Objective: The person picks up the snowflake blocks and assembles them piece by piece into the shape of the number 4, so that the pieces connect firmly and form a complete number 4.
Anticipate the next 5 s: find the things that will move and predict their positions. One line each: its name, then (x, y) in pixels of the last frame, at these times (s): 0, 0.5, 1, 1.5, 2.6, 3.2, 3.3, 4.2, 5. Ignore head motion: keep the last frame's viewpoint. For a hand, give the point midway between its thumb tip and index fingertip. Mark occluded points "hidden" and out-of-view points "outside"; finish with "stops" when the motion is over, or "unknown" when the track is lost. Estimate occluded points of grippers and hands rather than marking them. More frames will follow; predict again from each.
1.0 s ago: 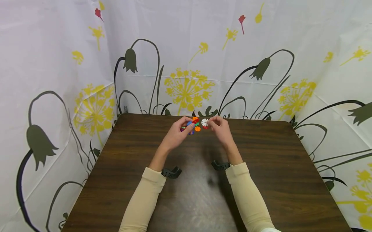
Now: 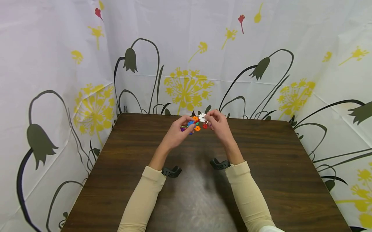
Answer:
multicolored snowflake block chain: (190, 124) (192, 122) (192, 124) (190, 124) (189, 123) (185, 117) (184, 115) (176, 120) (175, 122)
white snowflake block: (202, 117) (203, 115) (203, 118) (201, 119) (200, 116) (192, 110) (189, 107) (180, 101) (178, 101)
left hand: (188, 124) (192, 124) (191, 126) (189, 127) (190, 123) (180, 118) (179, 117) (173, 110) (171, 111)
right hand: (198, 117) (197, 119) (197, 122) (195, 123) (193, 121) (192, 122) (192, 123) (191, 128) (192, 128)

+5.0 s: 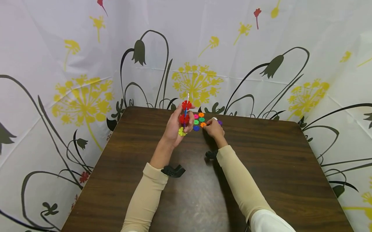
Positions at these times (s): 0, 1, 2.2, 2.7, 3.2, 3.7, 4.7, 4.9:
multicolored snowflake block chain: (184, 118) (185, 119) (192, 121) (194, 122) (200, 125) (201, 128) stops
white snowflake block: (188, 97) (189, 98) (200, 111) (199, 118) (208, 118) (208, 122) (205, 127) (207, 123)
orange snowflake block: (203, 125) (202, 128) (210, 111) (209, 114) (216, 115) (216, 118) (214, 122) (216, 118)
left hand: (181, 107) (182, 107) (187, 121) (187, 126) (195, 125) (195, 129) stops
right hand: (198, 125) (196, 127) (205, 111) (204, 114) (208, 114) (209, 118) (203, 123) (205, 120)

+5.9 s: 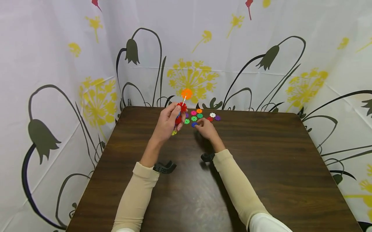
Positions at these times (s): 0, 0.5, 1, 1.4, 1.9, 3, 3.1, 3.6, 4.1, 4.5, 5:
multicolored snowflake block chain: (179, 117) (176, 117) (176, 116) (175, 113) (176, 113) (181, 114) (181, 114) (179, 113) (178, 113) (182, 111) (190, 109)
white snowflake block: (184, 100) (178, 97) (177, 95) (175, 94) (175, 95) (180, 97) (179, 96) (176, 98) (173, 96) (177, 95) (192, 89)
orange snowflake block: (187, 93) (181, 90) (178, 88) (175, 87) (175, 88) (180, 90) (179, 89) (176, 92) (170, 89) (175, 88) (191, 82)
dark blue snowflake block: (194, 124) (195, 124) (194, 124) (187, 119) (185, 121) (184, 123) (183, 123) (185, 120) (187, 118) (191, 117) (192, 116)
left hand: (177, 110) (173, 106) (173, 104) (171, 102) (171, 102) (175, 104) (175, 104) (172, 104) (170, 105) (177, 115) (180, 119)
right hand: (189, 124) (187, 123) (188, 124) (183, 120) (180, 120) (177, 119) (177, 119) (173, 124) (173, 121) (177, 118) (185, 115)

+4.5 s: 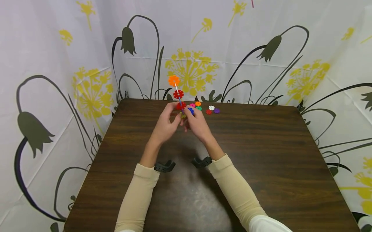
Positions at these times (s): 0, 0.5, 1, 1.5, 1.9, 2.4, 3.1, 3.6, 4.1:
multicolored snowflake block chain: (181, 105) (189, 102) (186, 102) (182, 103) (187, 102) (193, 104) (193, 103) (196, 103) (195, 105)
white snowflake block: (176, 88) (191, 81) (184, 82) (171, 86) (187, 81) (195, 84) (193, 82) (198, 91) (195, 96)
orange snowflake block: (174, 81) (190, 74) (183, 75) (167, 79) (188, 74) (196, 77) (193, 74) (197, 85) (195, 91)
dark blue snowflake block: (191, 111) (193, 110) (192, 110) (190, 109) (193, 111) (199, 109) stops
left hand: (176, 109) (179, 113) (177, 112) (178, 113) (179, 112) (184, 114) stops
right hand: (176, 112) (184, 109) (183, 110) (184, 110) (186, 111) (191, 105) (188, 109) stops

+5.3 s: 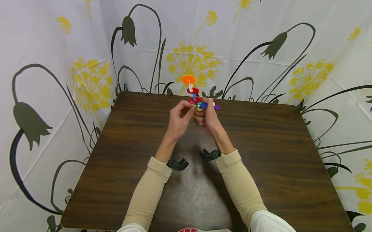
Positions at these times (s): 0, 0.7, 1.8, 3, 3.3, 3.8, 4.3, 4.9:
multicolored snowflake block chain: (195, 99) (203, 100) (204, 96) (170, 94) (176, 93) (181, 94) (185, 95) (185, 94)
white snowflake block: (191, 86) (208, 87) (210, 74) (152, 84) (162, 74) (171, 74) (179, 75) (179, 74)
orange snowflake block: (188, 80) (210, 80) (212, 66) (144, 80) (158, 68) (167, 67) (175, 67) (177, 66)
dark blue snowflake block: (203, 106) (207, 107) (207, 106) (184, 97) (187, 98) (191, 99) stops
light green snowflake block: hidden hidden hidden (185, 111) (186, 110) (188, 108) (190, 107) (197, 97)
left hand: (188, 109) (191, 110) (192, 108) (177, 103) stops
right hand: (194, 106) (196, 109) (195, 107) (182, 110) (179, 109) (180, 111) (183, 109) (193, 96)

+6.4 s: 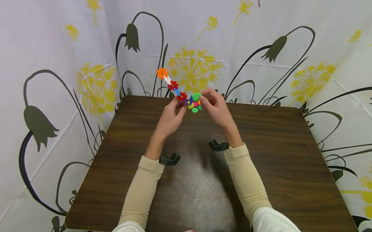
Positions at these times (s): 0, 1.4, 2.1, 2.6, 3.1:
white snowflake block: (168, 80) (180, 75) (181, 77) (190, 78) (185, 77)
orange snowflake block: (162, 73) (178, 67) (179, 71) (190, 72) (186, 69)
light green snowflake block: (196, 97) (196, 98) (195, 102) (195, 103) (191, 103)
right hand: (193, 98) (192, 99) (191, 102) (190, 105) (209, 101)

